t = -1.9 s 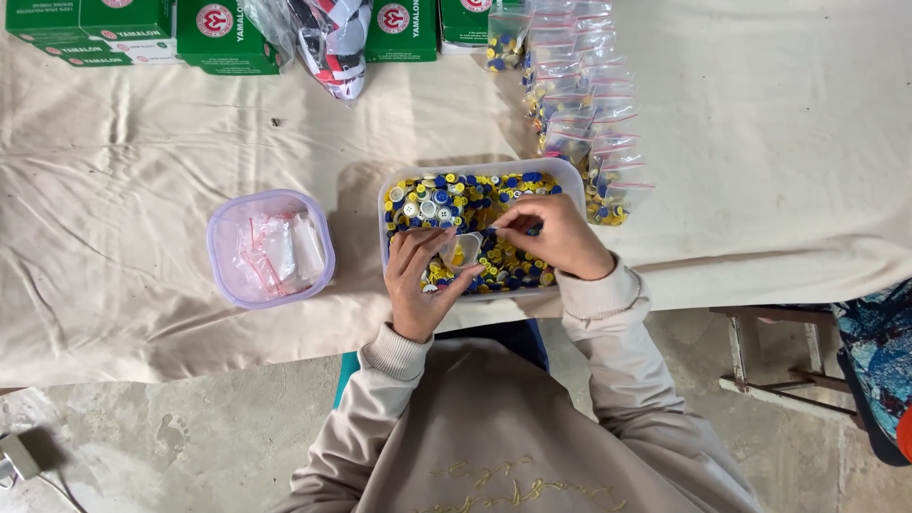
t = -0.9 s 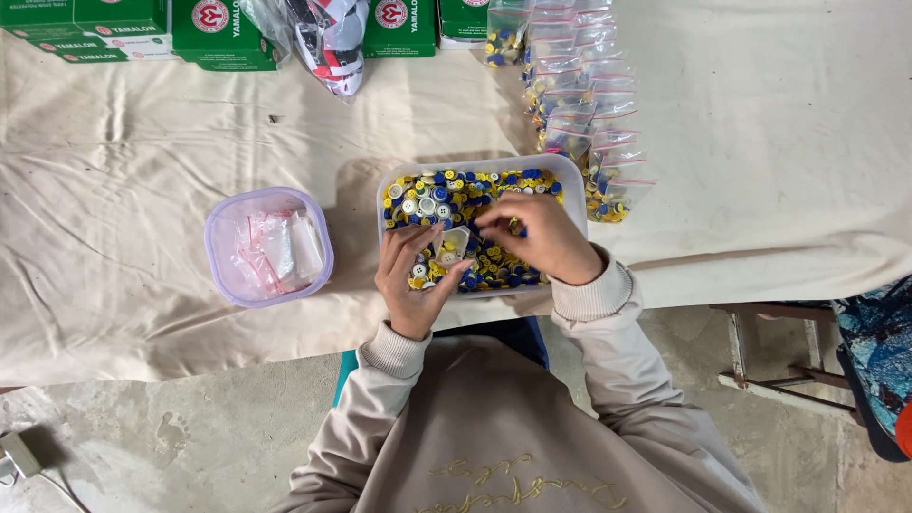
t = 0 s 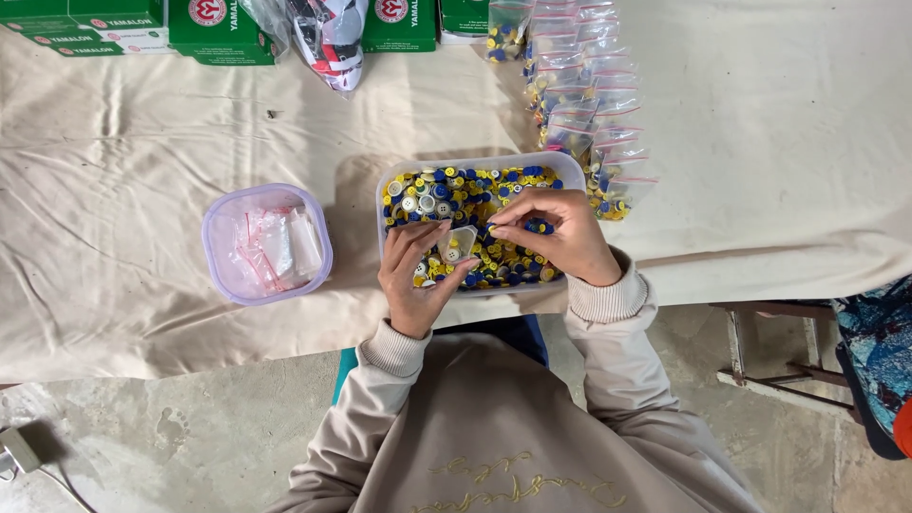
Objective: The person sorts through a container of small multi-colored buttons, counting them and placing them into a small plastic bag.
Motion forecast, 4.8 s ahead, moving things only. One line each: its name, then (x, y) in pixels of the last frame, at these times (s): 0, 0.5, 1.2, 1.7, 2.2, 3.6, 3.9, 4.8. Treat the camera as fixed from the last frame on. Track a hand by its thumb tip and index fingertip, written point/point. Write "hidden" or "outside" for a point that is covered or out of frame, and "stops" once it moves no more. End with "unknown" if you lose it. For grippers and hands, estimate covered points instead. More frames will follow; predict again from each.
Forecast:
pinch of blue and yellow buttons: (493, 227) (464, 237) (456, 250) (458, 250) (461, 251) hidden hidden hidden
cream button: hidden hidden hidden hidden (497, 235) (452, 246) (455, 248) hidden
right hand: (494, 230)/(492, 220) (469, 242)/(468, 233) (482, 247)/(482, 246) (479, 253)/(473, 253) (503, 237)/(496, 226) (468, 252)/(464, 238) (467, 249)/(467, 249) (471, 231)/(462, 220)

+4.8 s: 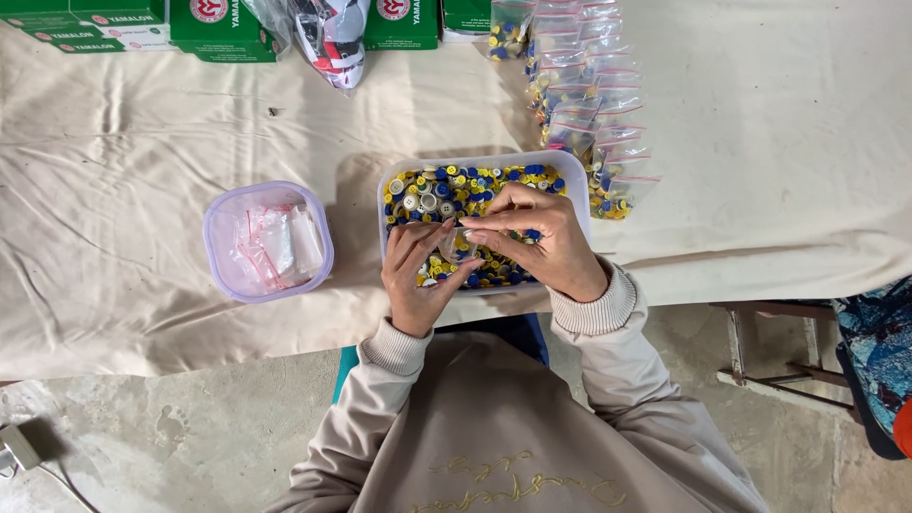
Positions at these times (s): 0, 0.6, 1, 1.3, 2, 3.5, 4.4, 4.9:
small clear zip bag: (457, 245) (459, 245) (459, 245) (461, 245) (462, 245) (485, 197) (512, 43) (511, 40)
left hand: (477, 253)/(451, 223) (478, 255)/(451, 223) (478, 255)/(451, 223) (479, 255)/(451, 223) (479, 254)/(451, 222) (499, 209)/(498, 220) (379, 257)/(376, 228) (245, 234)/(235, 221)
right hand: (473, 229)/(464, 218) (500, 242)/(495, 229) (483, 250)/(481, 249) (485, 256)/(482, 254) (488, 242)/(482, 226) (494, 199)/(494, 197) (532, 15)/(529, 21) (524, 11)/(530, 12)

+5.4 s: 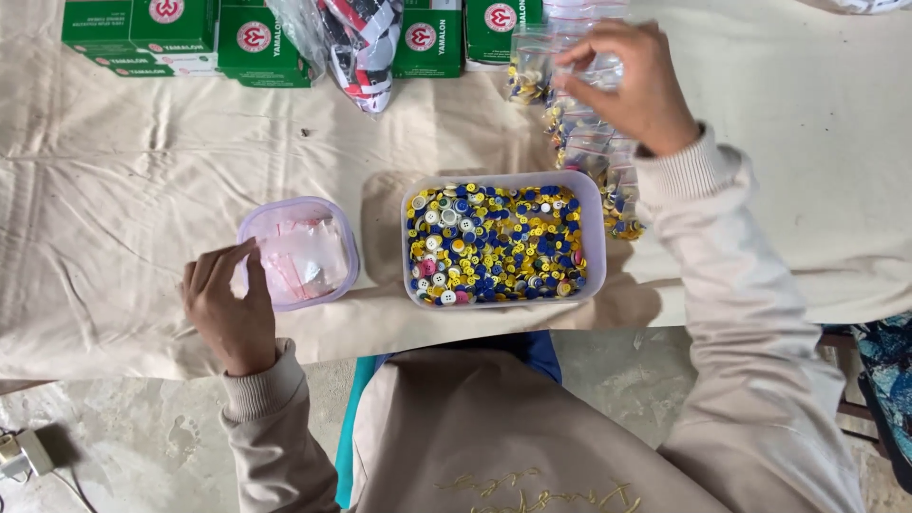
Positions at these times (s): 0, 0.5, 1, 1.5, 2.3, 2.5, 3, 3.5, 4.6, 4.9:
small clear zip bag: (279, 256) (479, 261) (459, 261) (470, 263) (481, 276) (488, 272) (483, 240) (468, 270) stops
left hand: (252, 250)/(256, 242) (456, 251)/(463, 248) (431, 251)/(422, 237) (464, 261)/(461, 264) (494, 294)/(484, 291) (500, 296)/(489, 299) (472, 276)/(465, 293) (475, 283)/(473, 240) (437, 268)/(444, 250) (435, 258)/(449, 252)
right hand: (552, 78)/(558, 65) (490, 290)/(487, 280) (477, 280)/(482, 260) (476, 273)/(477, 265) (487, 279)/(479, 281) (489, 275)/(485, 281) (486, 259)/(481, 262) (493, 278)/(489, 280) (497, 273)/(499, 262) (500, 271)/(501, 263)

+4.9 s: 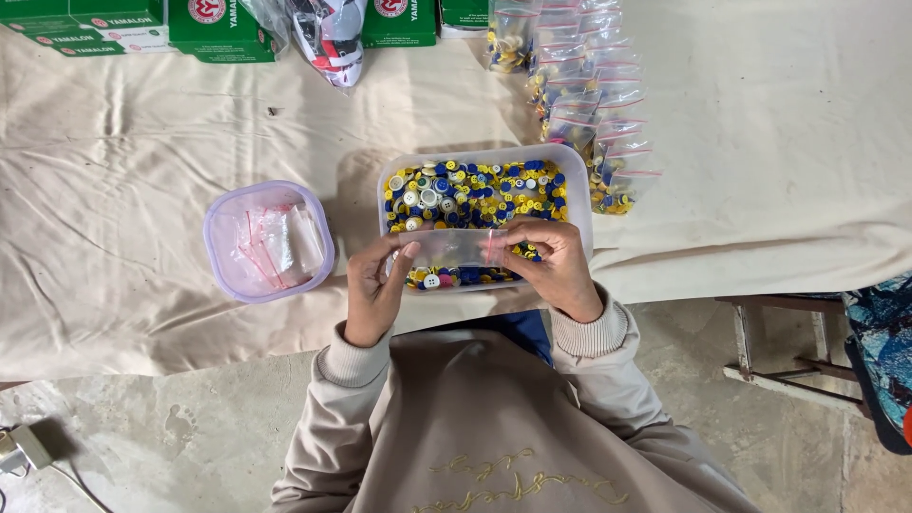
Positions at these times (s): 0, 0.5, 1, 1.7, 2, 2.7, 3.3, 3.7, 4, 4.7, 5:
pinch of pale buttons: hidden hidden hidden hidden hidden (488, 242) (457, 245) hidden hidden hidden hidden
left hand: (414, 243)/(429, 236) (474, 244)/(479, 226) (466, 247)/(457, 228) (461, 246)/(459, 220) (475, 250)/(442, 218) (482, 258)/(452, 217) (482, 258)/(449, 217) (479, 256)/(443, 211) (480, 257)/(443, 210) (482, 254)/(452, 216) (475, 251)/(441, 211)
right hand: (483, 254)/(483, 246) (473, 258)/(480, 248) (472, 260)/(472, 241) (467, 245)/(465, 234) (480, 258)/(481, 254) (500, 247)/(495, 236) (506, 206)/(499, 192) (480, 242)/(479, 226) (492, 234)/(490, 237) (474, 230)/(470, 216) (488, 216)/(482, 208)

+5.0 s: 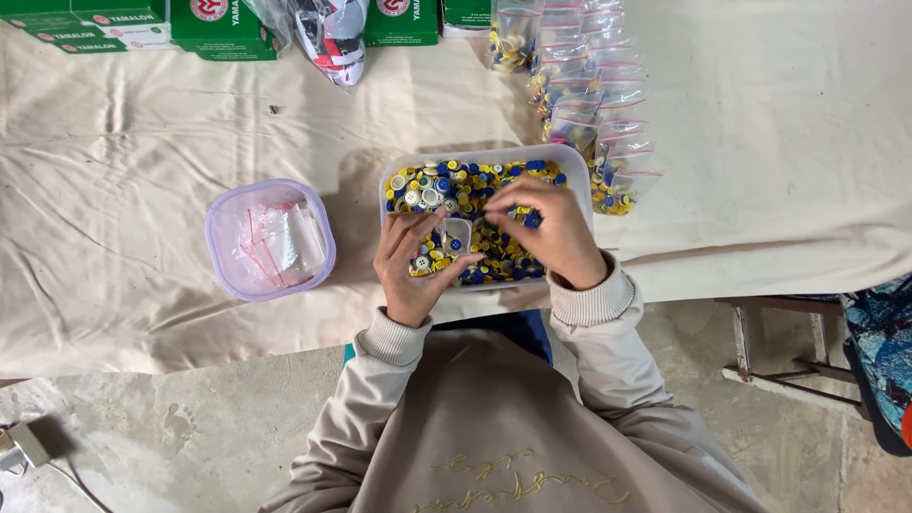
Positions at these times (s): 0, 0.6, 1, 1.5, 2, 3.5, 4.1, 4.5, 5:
pinch of yellow buttons: hidden hidden (494, 226) (472, 232) hidden hidden hidden hidden hidden
right hand: (489, 215)/(483, 207) (478, 236)/(478, 235) (494, 231)/(493, 218) (469, 235)/(479, 228) (485, 226)/(482, 210) (487, 246)/(482, 237) (487, 237)/(481, 221) (475, 232)/(471, 215) (505, 243)/(497, 221)

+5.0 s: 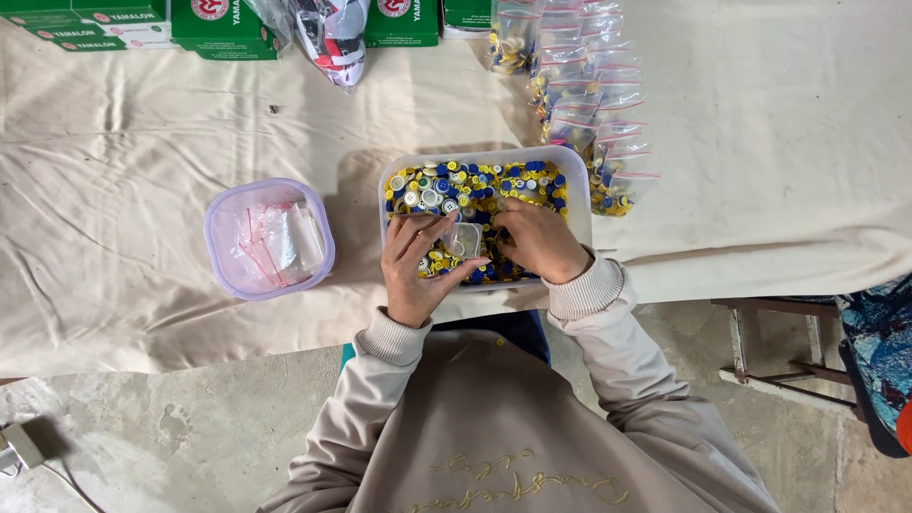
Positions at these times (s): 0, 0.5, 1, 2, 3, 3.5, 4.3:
small clear zip bag: (463, 241) (464, 240) (470, 218) (448, 219) (451, 221) (462, 223) (447, 217)
left hand: (481, 254)/(454, 214) (482, 255)/(455, 213) (492, 232)/(468, 191) (471, 232)/(442, 193) (474, 233)/(445, 195) (482, 237)/(456, 201) (470, 232)/(437, 197)
right hand: (504, 242)/(496, 220) (496, 230)/(492, 230) (491, 202)/(489, 188) (503, 197)/(507, 194) (484, 202)/(486, 211) (481, 214)/(481, 208) (485, 206)/(479, 196)

